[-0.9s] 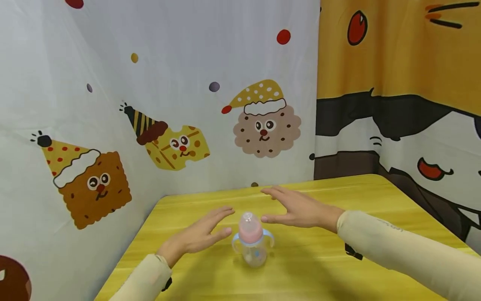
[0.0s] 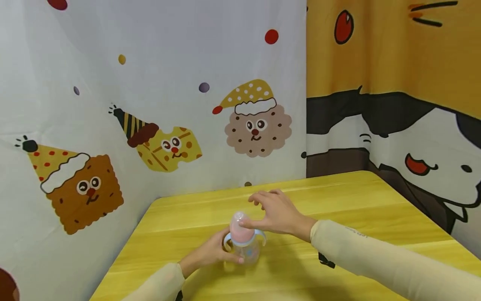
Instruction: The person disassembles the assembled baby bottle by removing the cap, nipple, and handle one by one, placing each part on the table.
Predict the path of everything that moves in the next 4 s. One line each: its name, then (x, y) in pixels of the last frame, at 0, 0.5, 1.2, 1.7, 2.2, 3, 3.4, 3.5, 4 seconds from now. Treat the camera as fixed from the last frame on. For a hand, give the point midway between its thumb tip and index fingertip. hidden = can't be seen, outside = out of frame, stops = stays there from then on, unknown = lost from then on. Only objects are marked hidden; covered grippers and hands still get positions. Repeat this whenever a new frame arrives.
clear baby bottle with pink collar and blue handles: (245, 245) (241, 237) (248, 205) (257, 205) (259, 205) (259, 203) (257, 205) stops
clear dome bottle cap: (240, 222) (241, 212) (266, 185) (275, 186) (278, 183) (278, 182) (276, 183) stops
left hand: (246, 242) (243, 236) (253, 209) (261, 209) (264, 211) stops
right hand: (246, 213) (250, 214) (270, 182) (268, 187) (270, 186) (270, 183) (268, 185) stops

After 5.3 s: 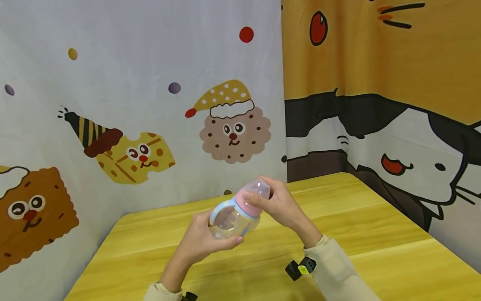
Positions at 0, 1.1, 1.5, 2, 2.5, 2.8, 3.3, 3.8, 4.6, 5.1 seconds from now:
clear dome bottle cap: (256, 193) (258, 192) (256, 190) (255, 190) (261, 183) (263, 181) (267, 177) stops
right hand: (246, 197) (247, 194) (250, 187) (250, 191) (256, 183) (259, 180) (262, 178) (264, 177) stops

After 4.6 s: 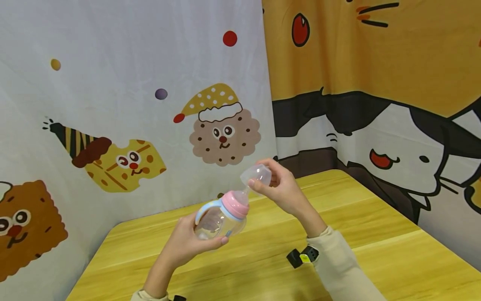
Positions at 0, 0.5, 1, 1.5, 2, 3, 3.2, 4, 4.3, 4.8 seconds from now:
clear dome bottle cap: (256, 176) (257, 176) (261, 175) (262, 175) (263, 174) (265, 173) stops
right hand: (252, 177) (254, 177) (257, 175) (258, 176) (260, 174) (261, 174) (262, 173) (265, 172) stops

